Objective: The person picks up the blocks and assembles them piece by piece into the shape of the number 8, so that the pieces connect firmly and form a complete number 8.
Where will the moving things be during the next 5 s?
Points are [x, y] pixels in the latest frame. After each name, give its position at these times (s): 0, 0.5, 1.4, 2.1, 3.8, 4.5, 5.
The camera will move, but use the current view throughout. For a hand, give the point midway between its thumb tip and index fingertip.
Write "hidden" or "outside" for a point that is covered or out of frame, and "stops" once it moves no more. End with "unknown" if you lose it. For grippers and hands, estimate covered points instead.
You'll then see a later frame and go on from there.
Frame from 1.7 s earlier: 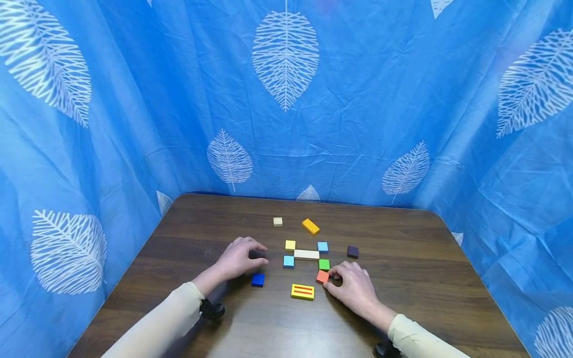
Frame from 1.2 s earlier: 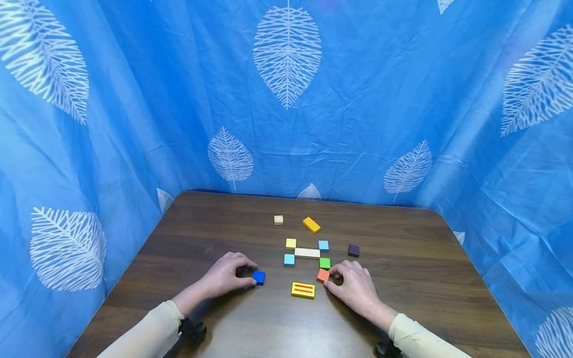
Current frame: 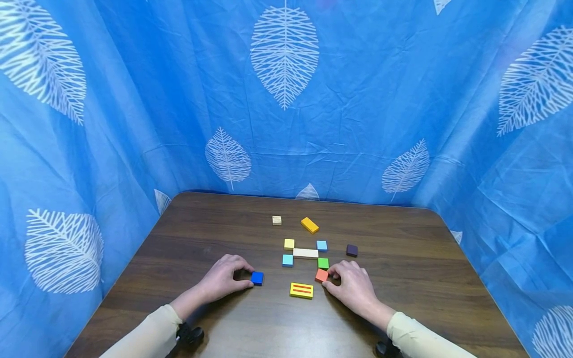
dark blue square block: [257, 278] [259, 279] [287, 273] stops
left hand: [255, 279] [257, 280] [285, 277] stops

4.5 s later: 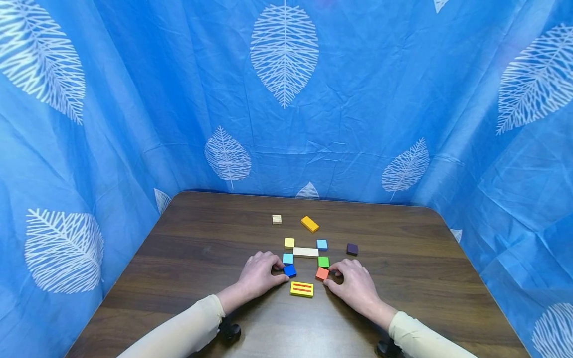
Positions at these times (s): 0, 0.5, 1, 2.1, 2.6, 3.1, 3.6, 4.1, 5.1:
right hand: [329, 279] [330, 276] [317, 291] [318, 285] stops

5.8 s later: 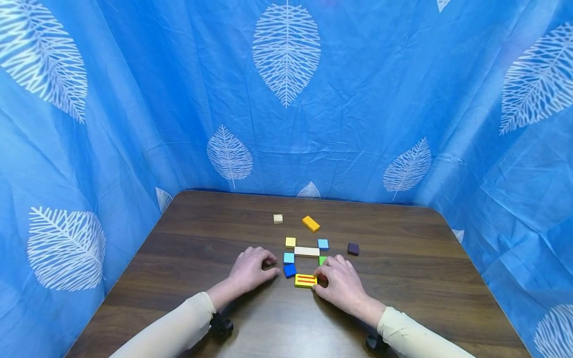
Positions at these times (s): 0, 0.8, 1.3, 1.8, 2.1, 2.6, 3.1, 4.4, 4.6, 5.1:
dark purple square block: [353, 249] [353, 249] [353, 249] [353, 249] [353, 249] [353, 249] [353, 249] [353, 249] [351, 245] [336, 234]
left hand: [279, 268] [278, 251] [277, 242] [281, 240] [286, 241] stops
right hand: [317, 285] [318, 280] [335, 255] [353, 248] [356, 249] [358, 250] [358, 250] [359, 250] [357, 247] [341, 235]

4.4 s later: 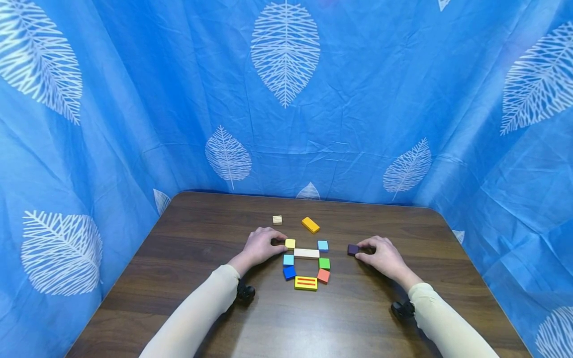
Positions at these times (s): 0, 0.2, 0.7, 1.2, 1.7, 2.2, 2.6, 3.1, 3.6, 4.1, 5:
dark purple square block: [353, 251] [351, 247] [336, 235] [324, 233] [321, 234] stops
right hand: [359, 251] [357, 248] [341, 236] [330, 233] stops

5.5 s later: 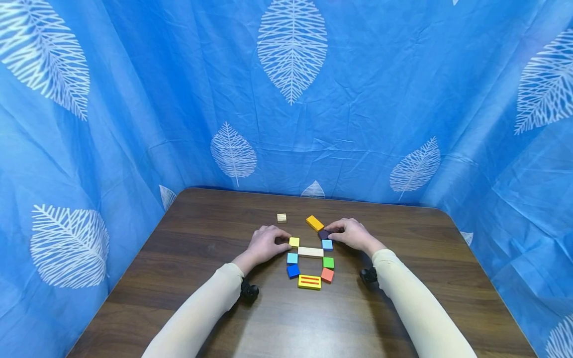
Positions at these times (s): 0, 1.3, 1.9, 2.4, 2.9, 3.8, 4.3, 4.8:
small cream wooden block: [282, 217] [282, 217] [282, 217] [283, 217] [291, 224] [299, 232] stops
left hand: [293, 243] [281, 218] [281, 217] [281, 218] [290, 224] [299, 232] stops

